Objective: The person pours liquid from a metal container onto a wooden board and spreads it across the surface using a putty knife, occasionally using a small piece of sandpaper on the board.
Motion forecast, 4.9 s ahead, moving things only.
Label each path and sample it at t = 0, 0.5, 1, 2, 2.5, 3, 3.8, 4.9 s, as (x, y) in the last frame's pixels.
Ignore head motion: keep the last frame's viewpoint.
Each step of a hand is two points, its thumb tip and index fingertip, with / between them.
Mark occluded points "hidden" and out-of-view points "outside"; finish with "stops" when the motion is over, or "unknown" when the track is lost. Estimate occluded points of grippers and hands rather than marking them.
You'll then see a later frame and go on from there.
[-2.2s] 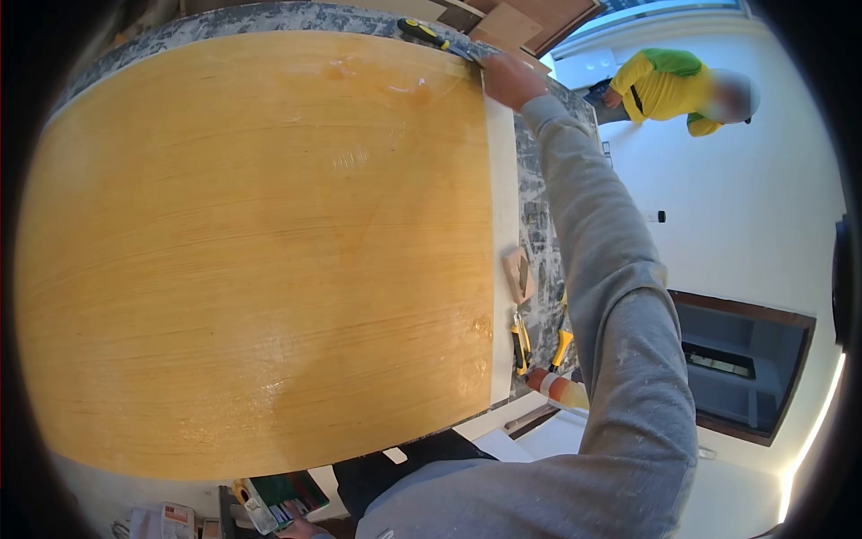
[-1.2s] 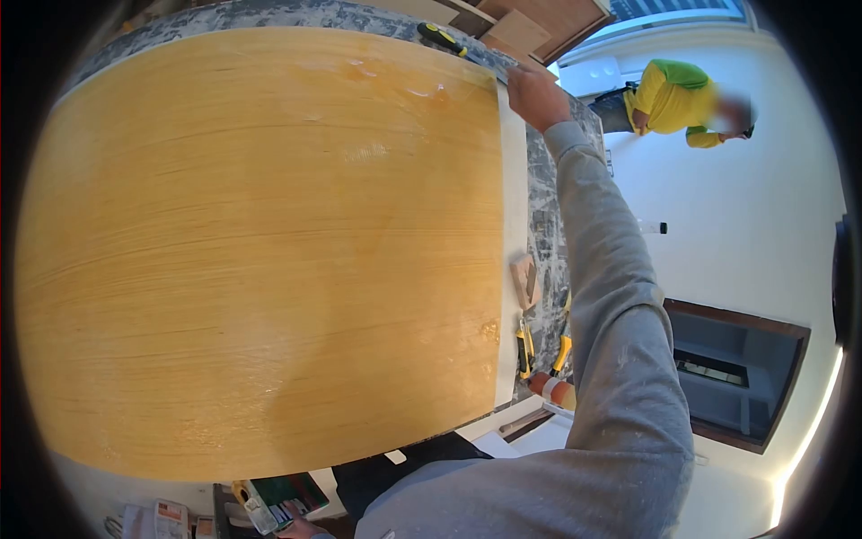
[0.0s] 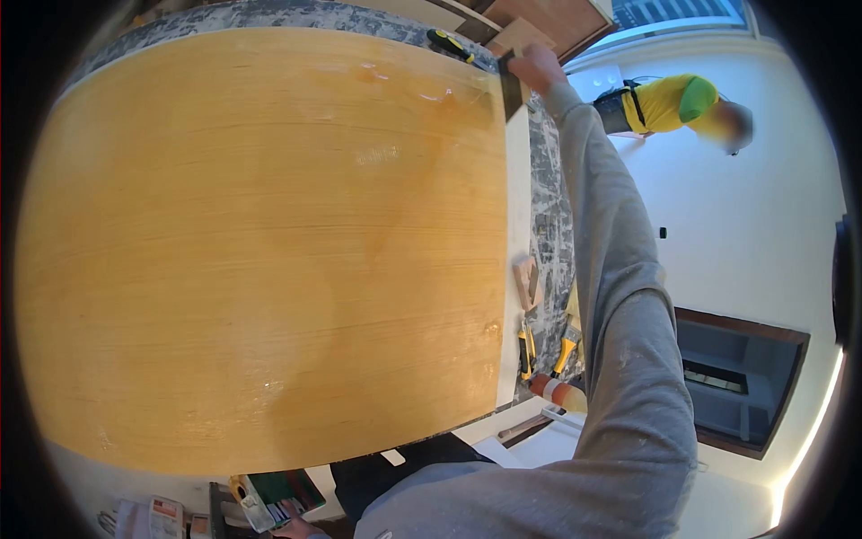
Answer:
wide metal putty scraper with pale handle: (512, 84) (465, 73) (502, 76) (504, 94) (530, 87) (499, 106) (457, 68) (414, 129)
green and silver rectangular metal can: (276, 499) (275, 500) (272, 500) (272, 498) (272, 496) (273, 494) (244, 498) (220, 500)
left hand: (280, 499)/(265, 518) (279, 500)/(264, 516) (277, 499)/(264, 519) (274, 502)/(262, 522) (275, 499)/(260, 520) (276, 498)/(260, 517) (247, 500)/(235, 523) (222, 503)/(215, 515)
right hand: (506, 61)/(518, 62) (465, 43)/(472, 52) (491, 47)/(502, 50) (507, 71)/(506, 75) (535, 72)/(536, 62) (505, 105)/(505, 100) (461, 45)/(470, 45) (425, 138)/(432, 130)

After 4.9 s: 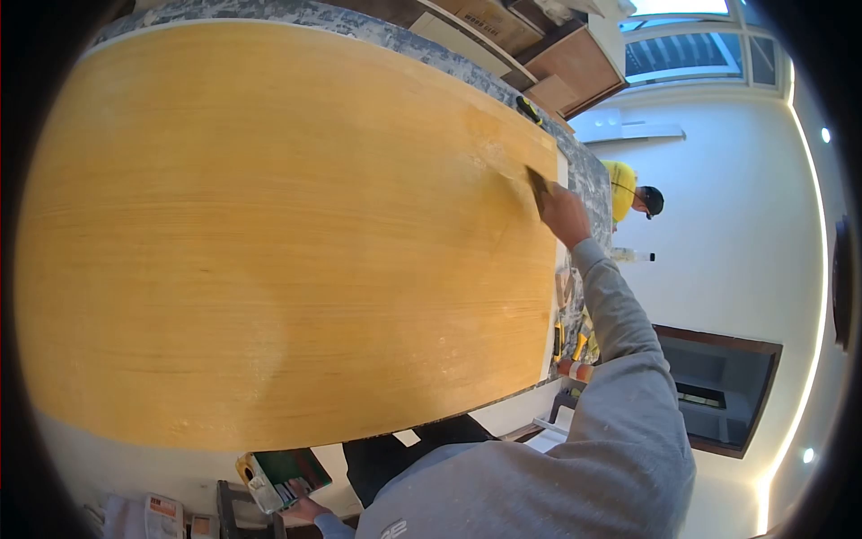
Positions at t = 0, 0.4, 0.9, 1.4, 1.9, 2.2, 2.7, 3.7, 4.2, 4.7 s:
wide metal putty scraper with pale handle: (539, 189) (498, 145) (498, 83) (531, 143) (439, 90) (478, 78) (522, 138) (437, 57) (421, 78) (443, 114)
green and silver rectangular metal can: (284, 480) (296, 471) (297, 473) (296, 472) (297, 472) (298, 471) (299, 473) (300, 473) (305, 479) (314, 479)
left hand: (290, 481)/(274, 497) (302, 468)/(283, 487) (304, 474)/(284, 490) (302, 472)/(284, 491) (303, 476)/(286, 492) (304, 475)/(288, 492) (305, 477)/(288, 494) (307, 478)/(291, 496) (310, 482)/(297, 499) (321, 482)/(305, 499)
right hand: (546, 196)/(547, 191) (505, 131)/(512, 143) (494, 63)/(502, 62) (534, 133)/(538, 132) (422, 58)/(433, 56) (472, 72)/(482, 70) (522, 134)/(526, 129) (430, 43)/(442, 39) (403, 58)/(412, 51) (465, 114)/(446, 107)

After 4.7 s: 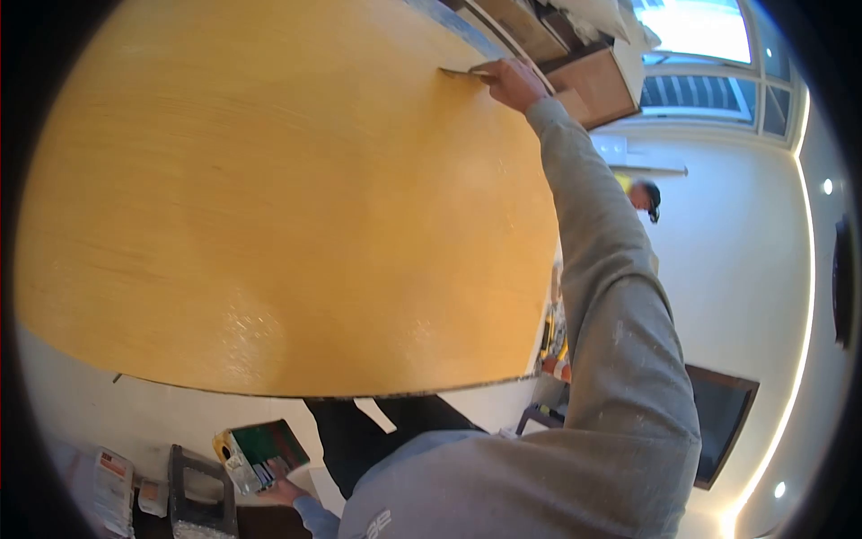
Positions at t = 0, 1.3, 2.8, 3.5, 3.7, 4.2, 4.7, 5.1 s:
wide metal putty scraper with pale handle: (467, 74) (515, 222) (456, 75) (513, 266) (564, 224) (489, 215) (461, 87) (436, 43)
green and silver rectangular metal can: (263, 455) (308, 474) (265, 461) (304, 477) (306, 480) (271, 465) (250, 457) (249, 460)
left hand: (269, 459)/(251, 476) (315, 476)/(295, 495) (274, 467)/(254, 483) (312, 482)/(290, 498) (312, 483)/(292, 500) (278, 471)/(256, 489) (258, 465)/(238, 483) (258, 465)/(240, 482)
right hand: (489, 78)/(471, 68) (525, 229)/(522, 221) (469, 81)/(462, 73) (535, 273)/(516, 263) (571, 239)/(566, 227) (501, 201)/(503, 206) (465, 54)/(465, 70) (435, 37)/(439, 35)

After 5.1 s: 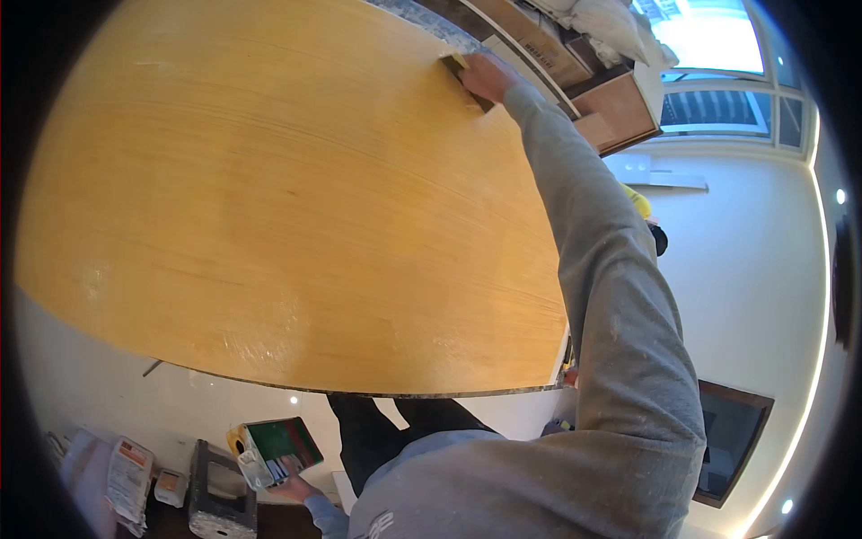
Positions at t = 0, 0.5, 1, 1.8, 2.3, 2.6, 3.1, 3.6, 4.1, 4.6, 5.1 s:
wide metal putty scraper with pale handle: (463, 77) (487, 180) (568, 268) (504, 105) (524, 149) (486, 153) (563, 285) (553, 226) (553, 247) (540, 289) (546, 263)
green and silver rectangular metal can: (275, 453) (276, 450) (278, 453) (266, 445) (274, 450) (299, 465) (319, 467) (317, 468) (320, 464) (313, 467) (323, 474)
left hand: (283, 457)/(263, 473) (284, 456)/(262, 472) (284, 458)/(262, 473) (273, 452)/(252, 465) (282, 457)/(259, 474) (309, 471)/(286, 488) (327, 472)/(303, 484) (327, 473)/(301, 488) (331, 470)/(303, 483) (325, 473)/(299, 489) (340, 481)/(309, 493)
right hand: (463, 72)/(466, 69) (514, 196)/(493, 181) (574, 259)/(575, 251) (507, 100)/(507, 95) (537, 168)/(515, 152) (516, 166)/(490, 151) (567, 301)/(552, 292) (558, 238)/(554, 230) (558, 256)/(553, 252) (542, 302)/(540, 295) (543, 278)/(541, 269)

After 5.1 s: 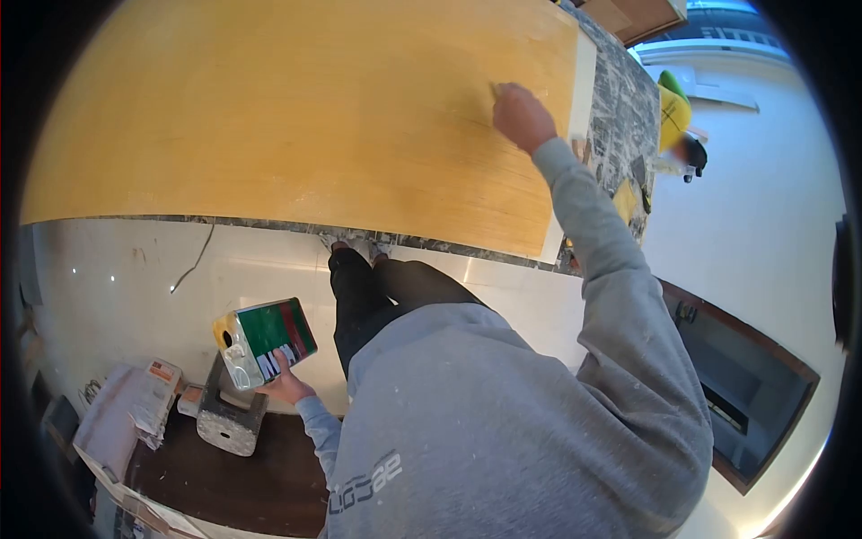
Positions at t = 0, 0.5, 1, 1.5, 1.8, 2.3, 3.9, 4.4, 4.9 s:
wide metal putty scraper with pale handle: (497, 90) (460, 121) (448, 146) (429, 190) (499, 177) (522, 205) (578, 291) (567, 293) (557, 294)
green and silver rectangular metal can: (265, 342) (261, 335) (250, 319) (227, 318) (229, 318) (217, 300) hidden hidden hidden
left hand: (277, 349)/(252, 363) (273, 343)/(246, 356) (262, 329)/(230, 340) (242, 327)/(214, 342) (242, 327)/(214, 342) (236, 314)/(214, 318) (662, 158)/(688, 128) unknown
right hand: (496, 107)/(496, 100) (463, 138)/(458, 127) (454, 156)/(453, 148) (422, 174)/(429, 172) (495, 164)/(503, 161) (525, 193)/(526, 185) (585, 287)/(583, 279) unknown

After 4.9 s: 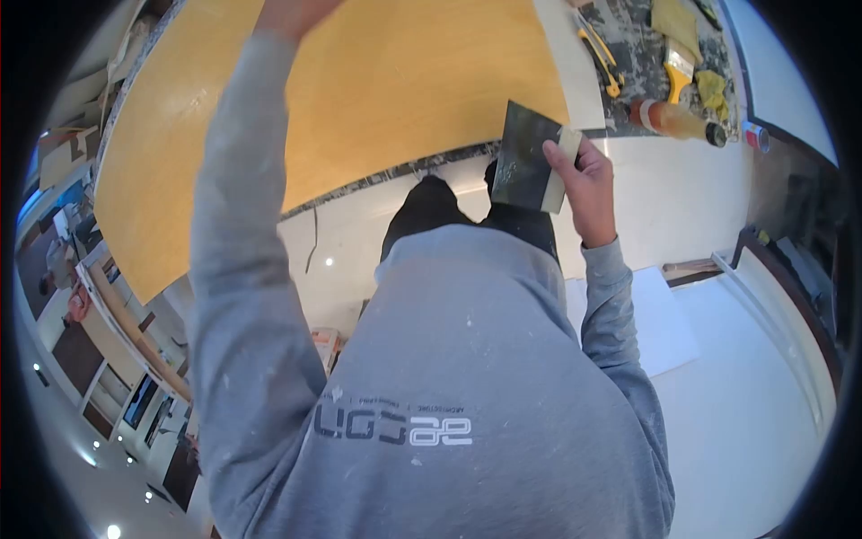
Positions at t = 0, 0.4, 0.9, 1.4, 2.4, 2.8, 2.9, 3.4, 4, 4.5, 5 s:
wide metal putty scraper with pale handle: (535, 159) (440, 139) (428, 124) (435, 107) (534, 126) (532, 111) (534, 106) (532, 89) (451, 64) (518, 43) outside
left hand: outside (335, 126)/(339, 104) (377, 96)/(399, 70) (388, 87)/(408, 60) (379, 90)/(371, 72) (270, 177)/(260, 170) (242, 188)/(231, 177) (350, 144)/(328, 121) (425, 106)/(402, 71) (462, 109)/(451, 104) outside
right hand: (549, 145)/(547, 144) (448, 119)/(448, 115) (437, 103)/(436, 101) (444, 86)/(444, 83) (546, 111)/(552, 112) (543, 99)/(556, 108) (545, 95)/(560, 105) (545, 88)/(558, 83) (468, 58)/(450, 47) (542, 34)/(538, 18) unknown

